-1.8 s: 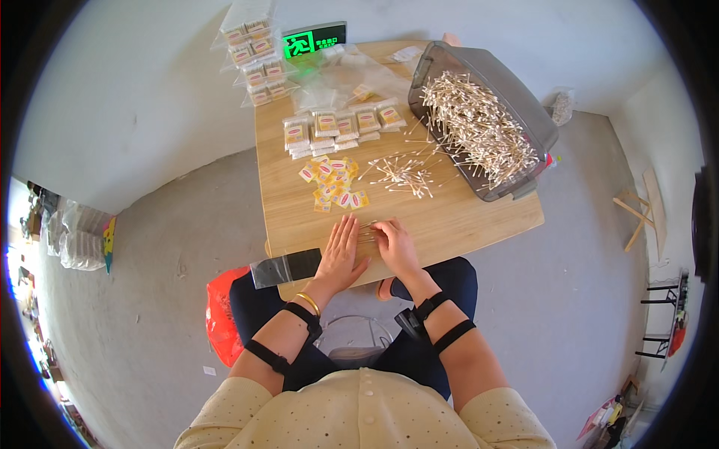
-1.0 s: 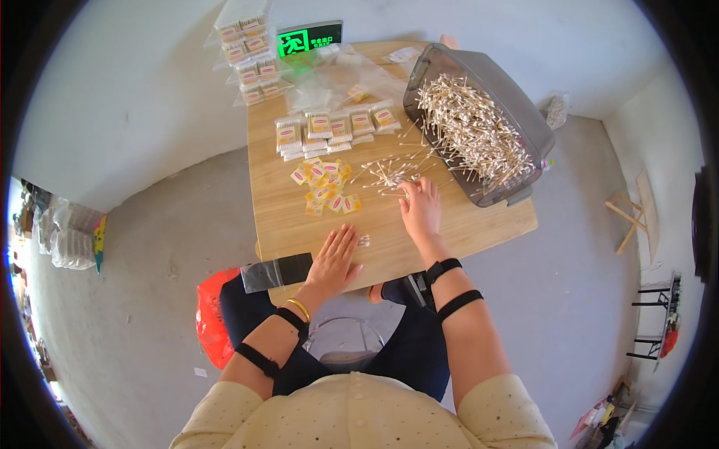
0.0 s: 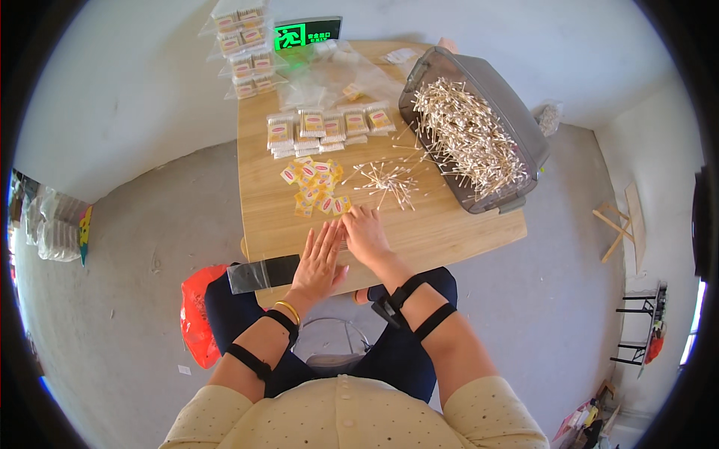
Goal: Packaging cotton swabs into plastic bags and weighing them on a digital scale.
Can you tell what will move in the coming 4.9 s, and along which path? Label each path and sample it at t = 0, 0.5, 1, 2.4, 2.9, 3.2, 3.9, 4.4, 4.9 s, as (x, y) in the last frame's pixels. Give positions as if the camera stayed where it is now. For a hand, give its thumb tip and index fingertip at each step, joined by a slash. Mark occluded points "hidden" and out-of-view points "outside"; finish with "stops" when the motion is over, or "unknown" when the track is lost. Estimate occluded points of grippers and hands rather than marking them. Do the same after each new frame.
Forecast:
right hand: (345, 228)/(345, 224) (386, 209)/(394, 202) (395, 206)/(401, 205) (400, 204)/(403, 206) (397, 213)/(400, 214) (415, 212)/(418, 213) (365, 216)/(369, 211) (402, 215)/(408, 212) (407, 227)/(410, 223)

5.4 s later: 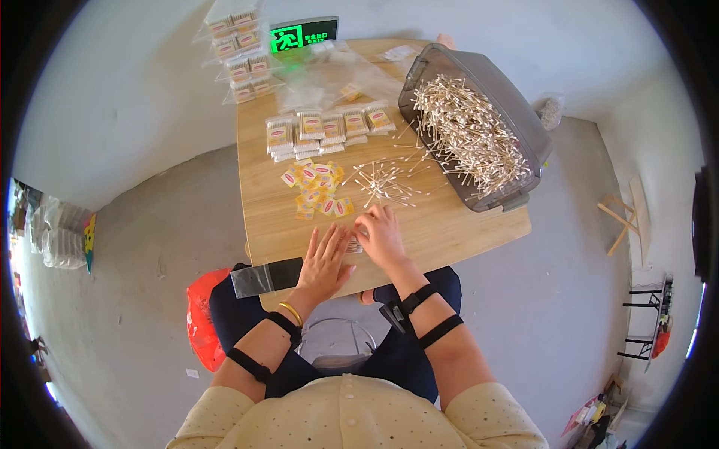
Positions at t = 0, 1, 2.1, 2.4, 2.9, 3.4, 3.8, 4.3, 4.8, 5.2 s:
row of cotton swabs: (354, 245) (354, 245) (350, 243) (350, 242) (350, 242) (339, 242) stops
left hand: (353, 267)/(348, 231) (354, 265)/(346, 232) (354, 266)/(343, 227) (353, 270)/(344, 230) (356, 270)/(341, 230) (339, 267)/(319, 226) (342, 262)/(316, 225) (342, 262)/(321, 225) (311, 269)/(307, 242) (313, 268)/(310, 243)
right hand: (358, 230)/(359, 227) (410, 202)/(412, 201) (362, 233)/(356, 219) (347, 229)/(340, 212) (388, 239)/(380, 224) (365, 253)/(368, 228) (336, 262)/(347, 224) (333, 262)/(343, 226) (343, 279)/(338, 258) (343, 276)/(339, 257)

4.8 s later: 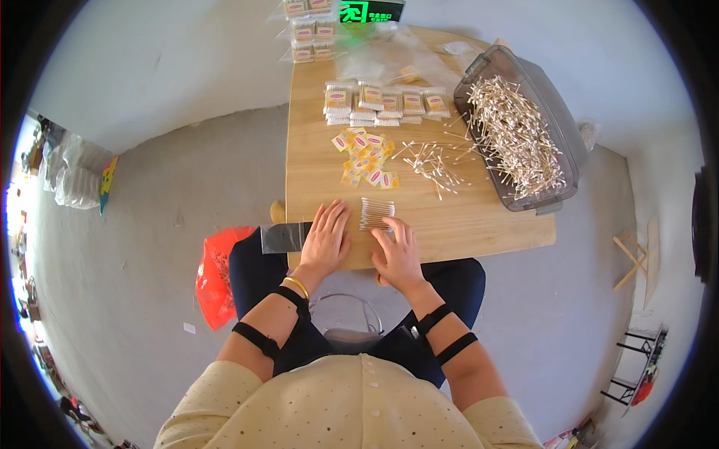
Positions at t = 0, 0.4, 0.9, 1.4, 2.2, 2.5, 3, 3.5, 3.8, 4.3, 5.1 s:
row of cotton swabs: (376, 214) (377, 214) (379, 215) (378, 215) (377, 217) (377, 218) (380, 221) (377, 225) (371, 224) (367, 223) (347, 228)
small clear plastic bag: (281, 238) (281, 238) (281, 238) (281, 238) (281, 238) (281, 238) (281, 238) (281, 238) (281, 238) (287, 237) (297, 234)
right hand: (376, 253)/(376, 230) (377, 249)/(377, 229) (382, 237)/(381, 221) (386, 227)/(382, 217) (389, 219)/(383, 210) (389, 217)/(383, 209) (395, 210)/(387, 201) (382, 245)/(396, 209) (368, 244)/(386, 209) (364, 243)/(381, 208) (339, 247)/(361, 208)

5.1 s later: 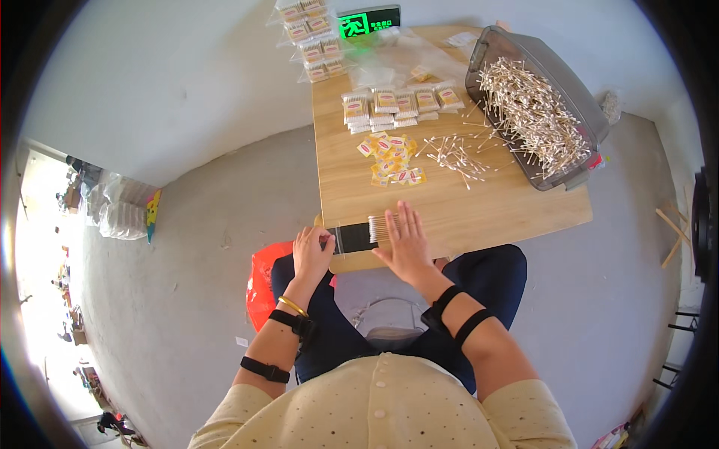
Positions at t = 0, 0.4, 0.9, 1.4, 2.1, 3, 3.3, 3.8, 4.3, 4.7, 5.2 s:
row of cotton swabs: (381, 229) (363, 233) (359, 234) (361, 234) (364, 233) (349, 238) (345, 240) (339, 241) (335, 241) (325, 243) (325, 243)
yellow label card: hidden hidden (359, 163) (356, 232) (361, 230) (346, 234) (342, 236) (336, 239) (329, 240) (323, 242) (323, 242)
small clear plastic bag: (334, 240) hidden hidden hidden (335, 242) hidden hidden (321, 241) stops
left hand: (332, 236)/(327, 236) (371, 180)/(362, 173) (365, 174)/(356, 174) (353, 235)/(349, 226) (342, 229)/(333, 225) (338, 238)/(330, 241) (340, 239)/(330, 240) (336, 241)/(318, 232) (323, 235)/(298, 224) (394, 234)/(379, 200) (416, 229)/(411, 195)
right hand: (375, 248)/(391, 209) (358, 253)/(373, 214) (355, 255)/(370, 215) (357, 252)/(371, 214) (358, 253)/(370, 215) (346, 259)/(355, 222) (336, 261)/(346, 223) (341, 262)/(354, 220) (378, 233)/(381, 203) (413, 193)/(407, 177) (416, 214)/(418, 208)

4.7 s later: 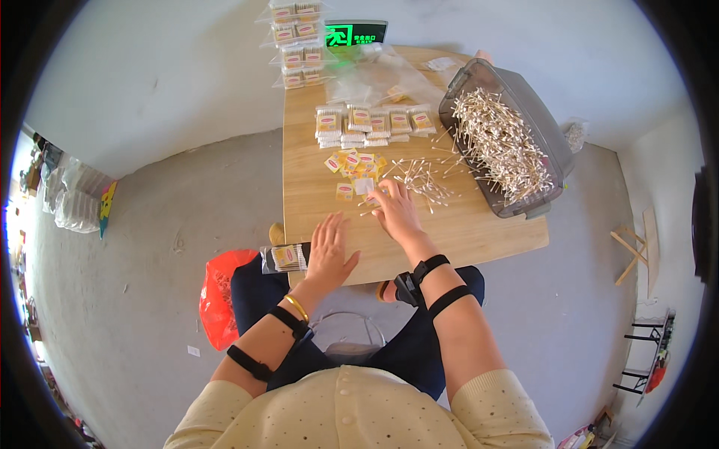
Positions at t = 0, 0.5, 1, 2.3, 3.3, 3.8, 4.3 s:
left hand: (356, 252)/(343, 217) (378, 247)/(375, 214) (372, 267)/(369, 234) (382, 270)/(381, 236) (385, 266)/(386, 233) stops
right hand: (376, 212)/(372, 196) (378, 233)/(381, 227) (426, 201)/(431, 199) (423, 223)/(426, 221) (400, 234)/(401, 229) (417, 205)/(418, 202) (400, 208)/(402, 202)

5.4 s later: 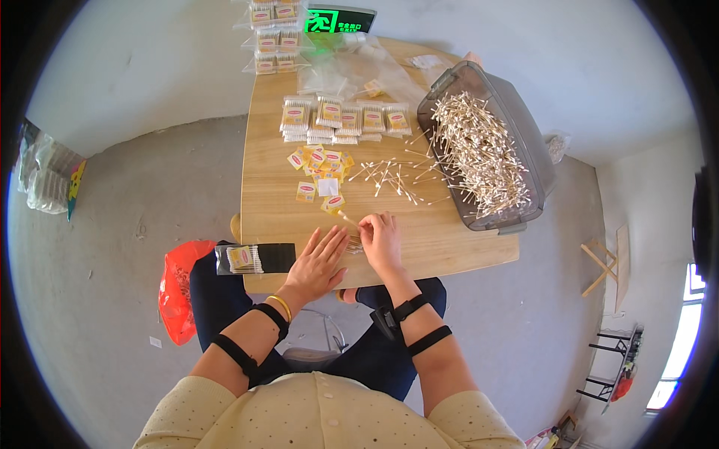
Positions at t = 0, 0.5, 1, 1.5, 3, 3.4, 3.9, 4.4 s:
right hand: (360, 228)/(365, 225) (375, 183)/(384, 184) (392, 196)/(399, 198) (386, 212)/(395, 210) (362, 221)/(363, 217) (366, 235)/(362, 227) (381, 235)/(377, 226) (375, 232)/(371, 218)

